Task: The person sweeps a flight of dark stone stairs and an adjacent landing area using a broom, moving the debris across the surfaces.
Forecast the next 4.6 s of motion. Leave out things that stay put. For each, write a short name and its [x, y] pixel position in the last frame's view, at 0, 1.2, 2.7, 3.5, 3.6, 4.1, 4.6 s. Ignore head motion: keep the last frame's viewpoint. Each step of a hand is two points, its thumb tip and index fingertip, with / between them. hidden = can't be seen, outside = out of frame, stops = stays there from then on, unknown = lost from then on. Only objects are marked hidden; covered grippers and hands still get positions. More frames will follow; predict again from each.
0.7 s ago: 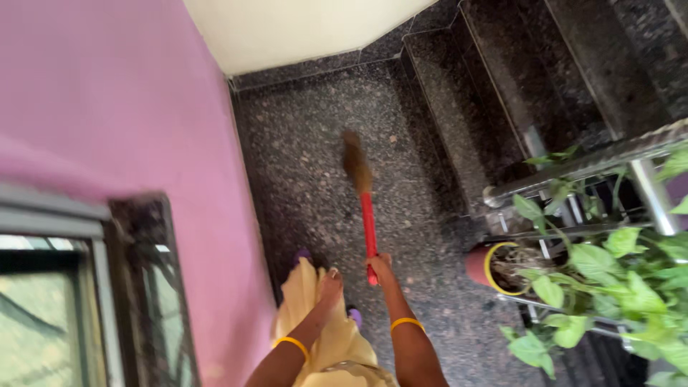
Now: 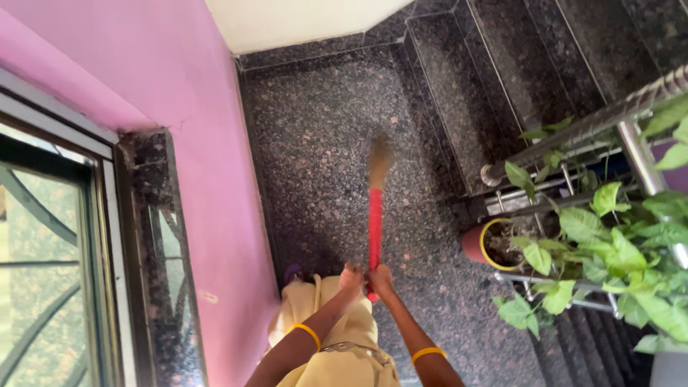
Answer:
grass broom with red handle: [376, 213] [429, 237] [416, 118] [406, 85] [400, 87] [361, 84] [404, 80]
left hand: [363, 258]/[356, 260] [380, 258]/[381, 261] [394, 75]/[398, 77] [378, 46]/[383, 54] [371, 53]/[374, 61] [366, 54]/[372, 62] [367, 47]/[370, 57]
right hand: [363, 271]/[367, 274] [407, 269]/[411, 275] [397, 99]/[399, 104] [369, 75]/[365, 77] [357, 72]/[357, 74] [349, 67]/[347, 63] [370, 63]/[367, 64]

